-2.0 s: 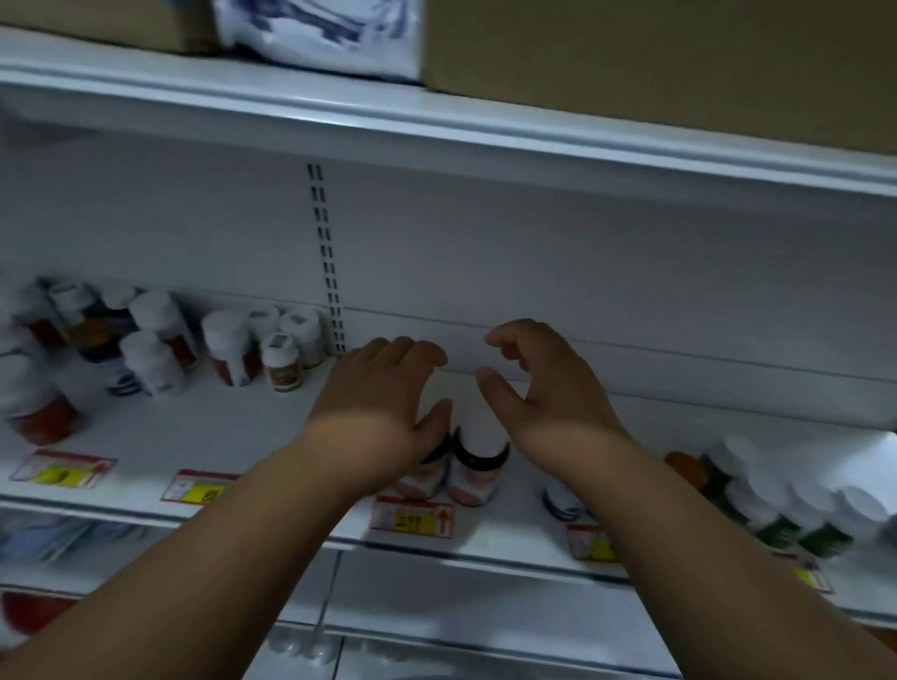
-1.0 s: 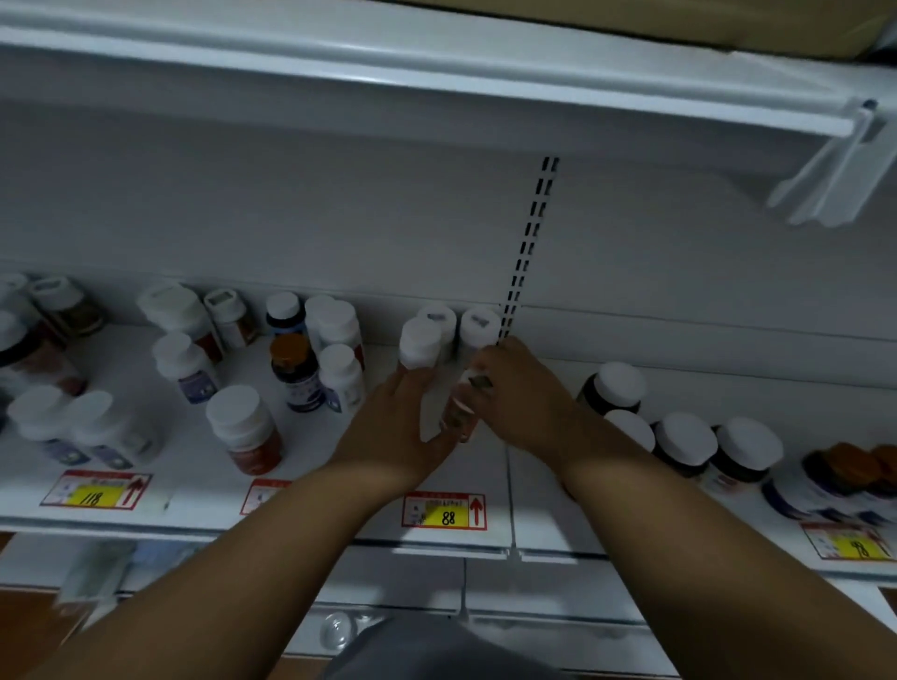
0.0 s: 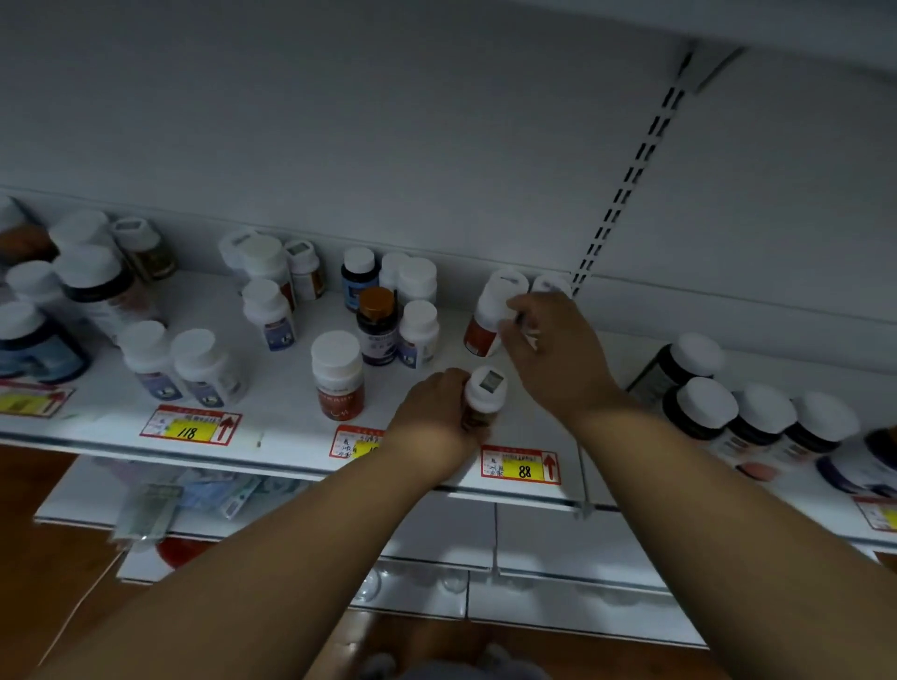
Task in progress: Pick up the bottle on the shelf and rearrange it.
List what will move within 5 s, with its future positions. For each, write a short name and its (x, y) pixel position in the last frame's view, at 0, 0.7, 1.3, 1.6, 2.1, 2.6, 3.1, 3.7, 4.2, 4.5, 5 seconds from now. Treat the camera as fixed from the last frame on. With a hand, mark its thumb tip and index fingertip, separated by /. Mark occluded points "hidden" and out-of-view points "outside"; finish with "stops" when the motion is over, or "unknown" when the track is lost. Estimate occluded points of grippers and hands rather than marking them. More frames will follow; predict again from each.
white bottle with red label: (489, 318) (473, 326) (401, 374) (385, 381) stops
white bottle with dark label graphic: (510, 285) (510, 285) (510, 285) (510, 285) (510, 285) (497, 301) (500, 319) (598, 405) outside outside outside
left hand: (491, 422)/(473, 386) (458, 360)/(453, 322) (323, 402)/(307, 359) (354, 395)/(369, 338) (350, 386)/(354, 307) (412, 324)/(418, 270) (445, 308)/(452, 276) (607, 483)/(604, 373) outside outside outside
right hand: (499, 325)/(508, 303) (500, 298)/(497, 268) (393, 368)/(390, 305) (374, 375)/(377, 327) (432, 317)/(422, 300) (504, 297)/(503, 269) (495, 306)/(508, 270) (643, 367)/(633, 372) outside outside outside

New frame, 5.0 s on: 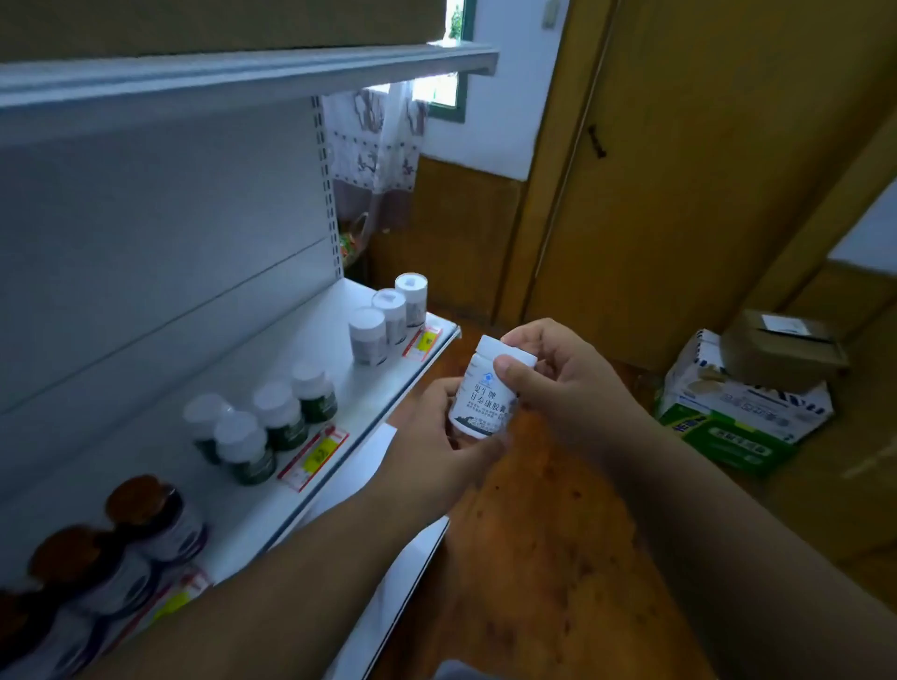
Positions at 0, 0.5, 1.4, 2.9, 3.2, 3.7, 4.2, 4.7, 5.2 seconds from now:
white bottle with dark label graphic: (489, 388) (427, 281) (343, 312) hidden hidden hidden hidden (336, 321) (336, 321)
white bottle with gold label graphic: outside outside outside outside outside outside hidden outside (376, 417)
left hand: (517, 434)/(482, 384) (456, 306)/(407, 279) (383, 329)/(376, 317) outside unknown
right hand: (499, 356)/(501, 349) (435, 247)/(431, 246) (337, 306)/(314, 303) unknown

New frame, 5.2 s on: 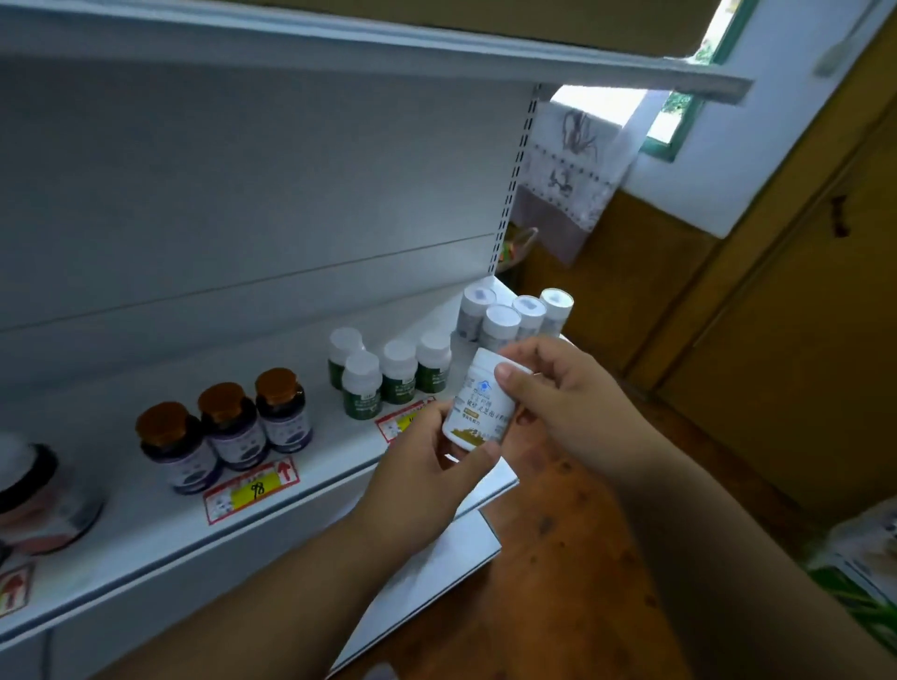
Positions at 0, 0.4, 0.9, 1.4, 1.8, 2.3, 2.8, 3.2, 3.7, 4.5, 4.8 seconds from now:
white bottle with gold label graphic: (484, 401) (527, 289) (519, 269) (515, 282) (524, 273) (539, 269) hidden hidden hidden hidden hidden
left hand: (498, 440)/(482, 410) (530, 331)/(511, 302) (553, 303)/(491, 258) (546, 319)/(498, 271) (551, 314)/(500, 268) (445, 349)/(407, 318) outside outside unknown
right hand: (501, 361)/(496, 358) (540, 263)/(537, 256) (512, 286)/(508, 268) (501, 280)/(493, 278) (510, 267)/(504, 272) (442, 270)/(428, 272) outside outside outside unknown

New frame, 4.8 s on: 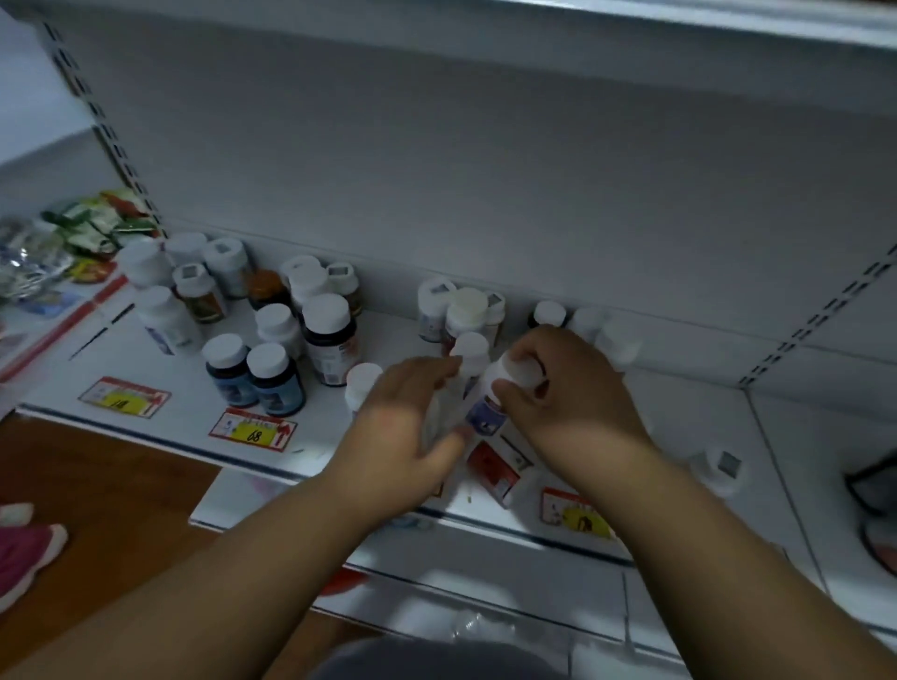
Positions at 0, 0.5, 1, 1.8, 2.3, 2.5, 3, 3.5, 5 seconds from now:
white bottle with red label: (498, 465) (497, 443) (497, 421) (514, 419) (589, 396) (585, 410) (545, 439) (557, 438) (553, 441)
white bottle with blue-purple label: (498, 397) (452, 425) (461, 423) stops
left hand: (465, 424)/(458, 363) (422, 432)/(444, 366) (420, 443)/(425, 376) (440, 437)/(441, 362) (585, 448)/(588, 374) (597, 462)/(589, 397) (548, 471)/(532, 430) (537, 440)/(526, 373) (474, 411)/(475, 346)
right hand: (497, 379)/(510, 360) (444, 412)/(457, 388) (488, 422)/(490, 387) (502, 442)/(522, 382) (588, 390)/(606, 331) (640, 361)/(629, 352) (592, 453)/(595, 400) (574, 411)/(586, 352) (581, 339)/(591, 324)

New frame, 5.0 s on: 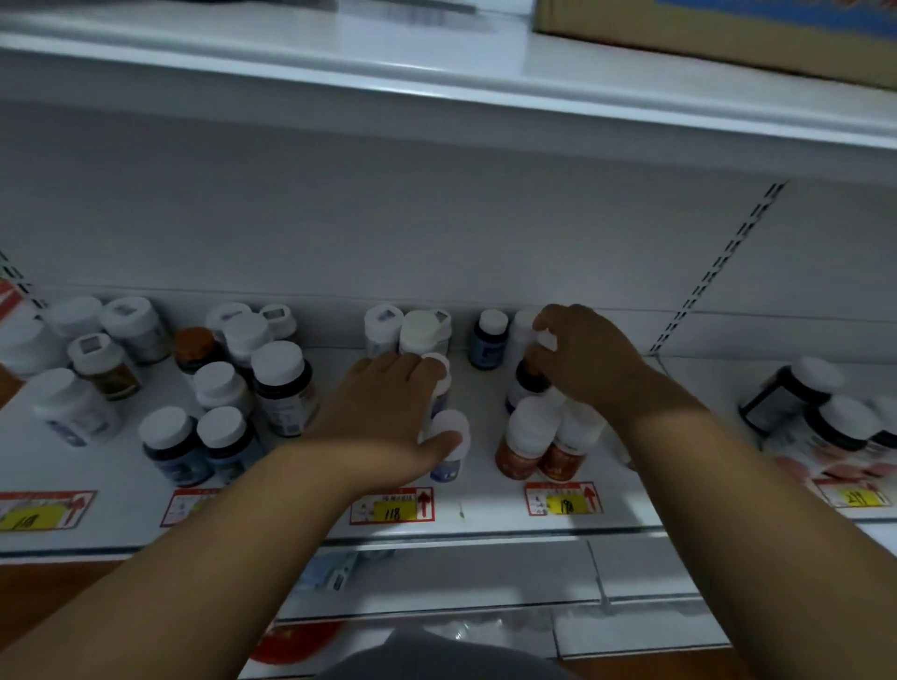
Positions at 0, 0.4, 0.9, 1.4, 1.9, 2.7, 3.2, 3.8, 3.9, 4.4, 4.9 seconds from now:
purple bottle with orange cap: (528, 381) (557, 349) (785, 437) outside outside outside outside stops
white bottle with red label: (556, 347) (556, 347) (556, 347) (556, 347) (556, 347) (556, 347) (556, 347) (556, 347) (556, 347) (555, 353) (599, 326)
left hand: (460, 430)/(444, 367) (563, 377)/(537, 316) (855, 471)/(821, 422) outside outside outside outside (861, 456)/(840, 430) (809, 454)/(787, 426) (649, 430)/(632, 400) (580, 356)/(555, 308)
right hand: (534, 342)/(538, 327) (580, 316)/(581, 309) (860, 370)/(847, 400) outside outside outside outside (886, 399)/(889, 397) (819, 400)/(824, 395) (574, 351)/(564, 325) (632, 293)/(650, 283)

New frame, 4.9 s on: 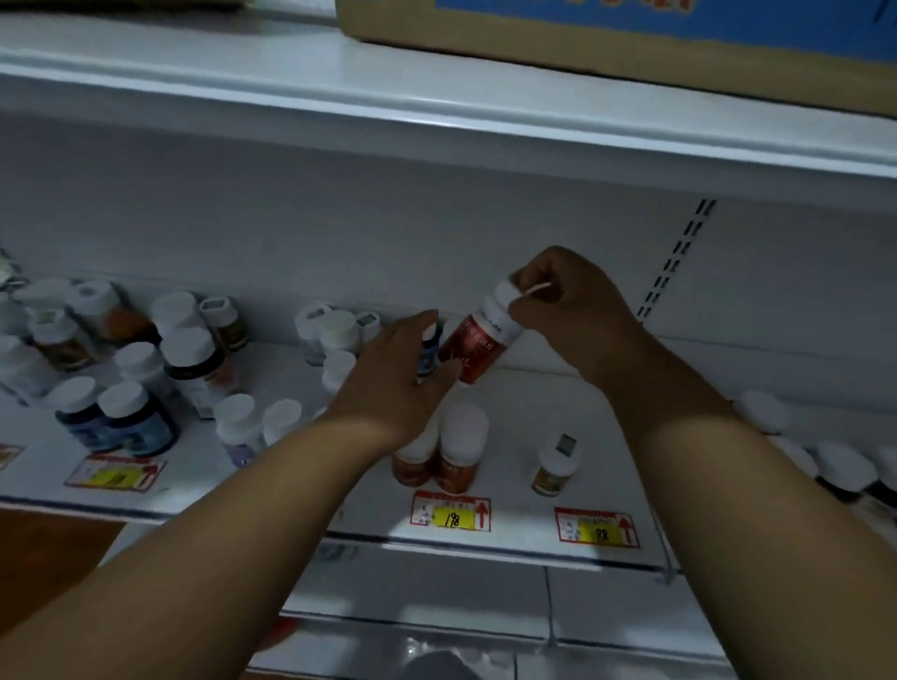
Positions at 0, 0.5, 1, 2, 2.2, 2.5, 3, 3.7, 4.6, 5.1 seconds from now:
white bottle with red label: (484, 334) (543, 378) (499, 453) (503, 451) (503, 451) (503, 451) (503, 451) hidden hidden hidden
white bottle with green label: (453, 344) (453, 344) (453, 344) (449, 352) (458, 356) (506, 357) (791, 514) outside outside outside
left hand: (453, 362)/(440, 313) (489, 448)/(480, 365) (477, 458)/(472, 395) (438, 379)/(424, 360) (436, 380)/(426, 360) (486, 370)/(473, 332) (821, 586)/(793, 507) outside outside outside
right hand: (504, 301)/(521, 291) (538, 356)/(553, 309) (491, 449)/(489, 403) (456, 344)/(451, 326) (461, 347)/(465, 328) (518, 322)/(529, 313) (824, 443)/(833, 461) outside outside outside

